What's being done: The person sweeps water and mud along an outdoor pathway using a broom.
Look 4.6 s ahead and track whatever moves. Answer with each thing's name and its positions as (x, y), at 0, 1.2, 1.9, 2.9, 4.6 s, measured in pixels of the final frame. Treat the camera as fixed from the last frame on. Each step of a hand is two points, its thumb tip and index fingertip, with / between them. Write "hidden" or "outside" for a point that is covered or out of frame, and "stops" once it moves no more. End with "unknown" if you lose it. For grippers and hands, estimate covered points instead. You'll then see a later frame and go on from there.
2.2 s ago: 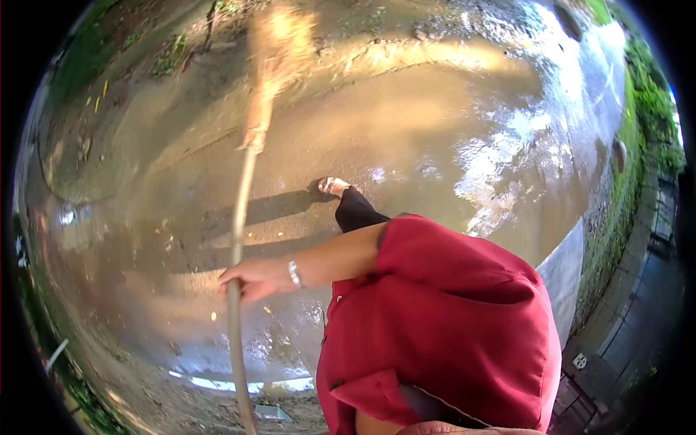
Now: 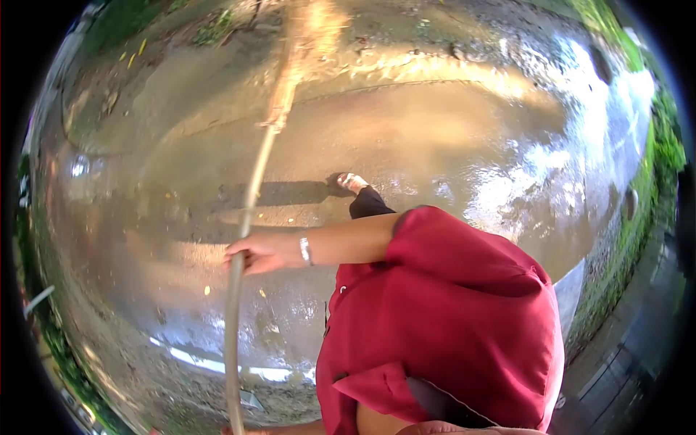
straw broom with bamboo handle: (252, 194) (182, 234) (148, 273) (229, 161) (48, 237)
left hand: outside outside outside (132, 212)/(139, 218) (49, 332)/(51, 331)
right hand: (243, 236)/(243, 241) (183, 248)/(188, 248) (150, 272)/(156, 275) (298, 111)/(301, 111) (52, 240)/(53, 241)

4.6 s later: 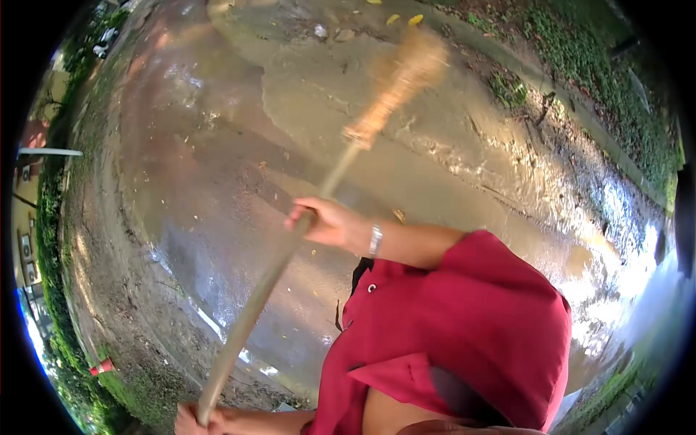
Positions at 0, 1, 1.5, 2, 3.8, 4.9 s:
straw broom with bamboo handle: (324, 194) (200, 44) (180, 20) (177, 61) hidden (153, 9)

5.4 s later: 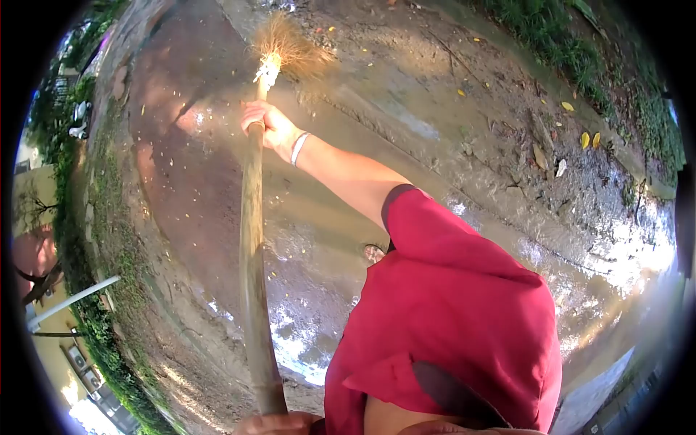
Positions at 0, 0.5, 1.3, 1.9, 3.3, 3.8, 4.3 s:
straw broom with bamboo handle: (257, 130) (326, 248) (384, 227) (218, 205) (403, 223) (255, 128) (204, 149)
left hand: outside (181, 414)/(183, 406) (280, 273)/(281, 273) (260, 416)/(248, 413) (254, 261)/(270, 257) (223, 413)/(207, 411) (104, 356)/(106, 351)
right hand: (253, 102)/(262, 106) (320, 235)/(319, 239) (425, 211)/(425, 204) (237, 152)/(244, 153) (419, 225)/(416, 213) (237, 134)/(245, 136) (185, 159)/(187, 165)

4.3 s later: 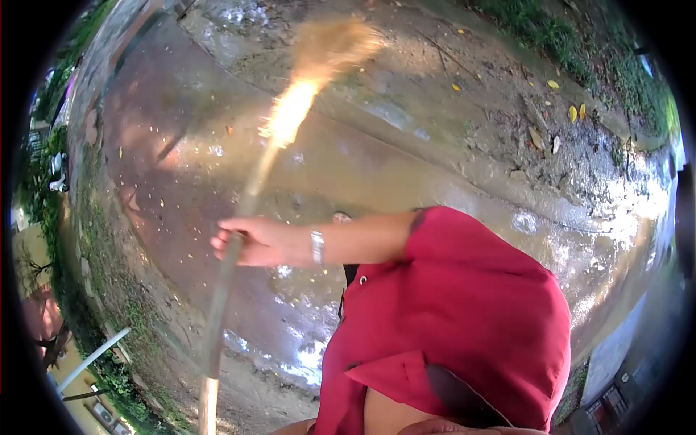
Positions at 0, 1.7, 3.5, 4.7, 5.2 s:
straw broom with bamboo handle: (248, 204) (104, 106) (91, 74) hidden hidden
left hand: outside (42, 219)/(46, 218) (43, 133)/(45, 135) unknown
right hand: (225, 222)/(230, 230) (105, 107)/(106, 111) (96, 76)/(95, 77) unknown

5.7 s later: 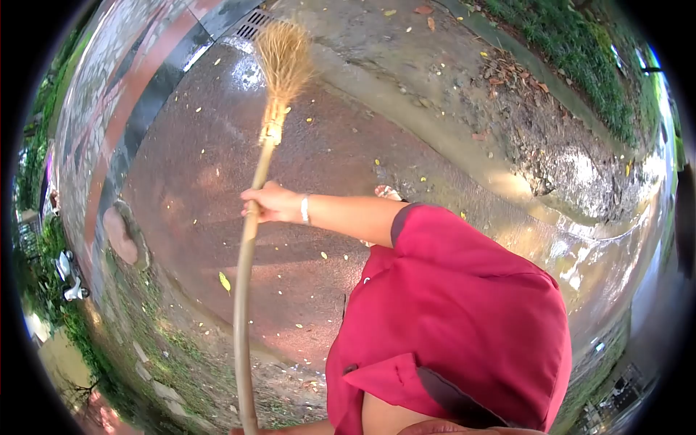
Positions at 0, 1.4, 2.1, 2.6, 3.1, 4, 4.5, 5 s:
straw broom with bamboo handle: (259, 183) (309, 197) (300, 202) (312, 178) (285, 172) (336, 298) (429, 307) (473, 339)
left hand: outside (276, 392)/(285, 394) (278, 398)/(283, 398) (253, 342)/(258, 347) (237, 423)/(250, 420) outside (301, 430)/(309, 430) outside
right hand: (252, 192)/(256, 195) (296, 212)/(299, 212) (289, 221)/(291, 219) (318, 167)/(319, 167) (295, 186)/(296, 189) (326, 284)/(326, 284) (419, 284)/(417, 283) (452, 339)/(449, 338)

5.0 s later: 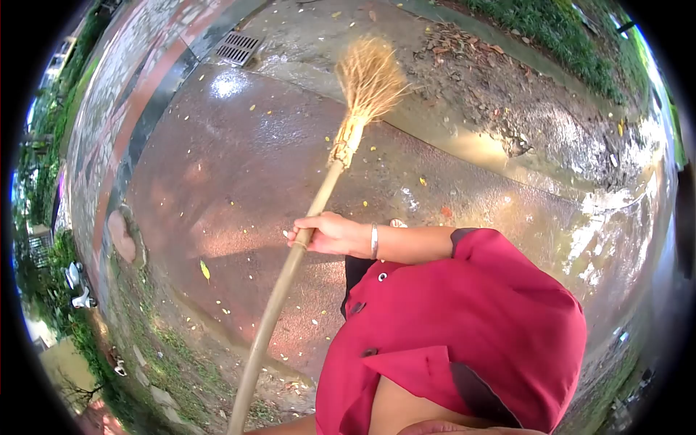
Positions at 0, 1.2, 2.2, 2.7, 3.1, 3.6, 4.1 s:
straw broom with bamboo handle: (314, 210) (481, 289) (569, 220) (427, 159) (364, 143) (533, 212) (585, 256)
left hand: outside (269, 321)/(275, 317) (559, 261)/(553, 251) (434, 401)/(424, 386) (277, 415)/(275, 399) (264, 390)/(260, 372) (604, 206)/(604, 201)
right hand: (302, 222)/(302, 224) (473, 276)/(473, 275) (540, 203)/(537, 202) (361, 144)/(363, 147) (320, 148)/(321, 156) (519, 203)/(513, 206) (576, 289)/(574, 285)

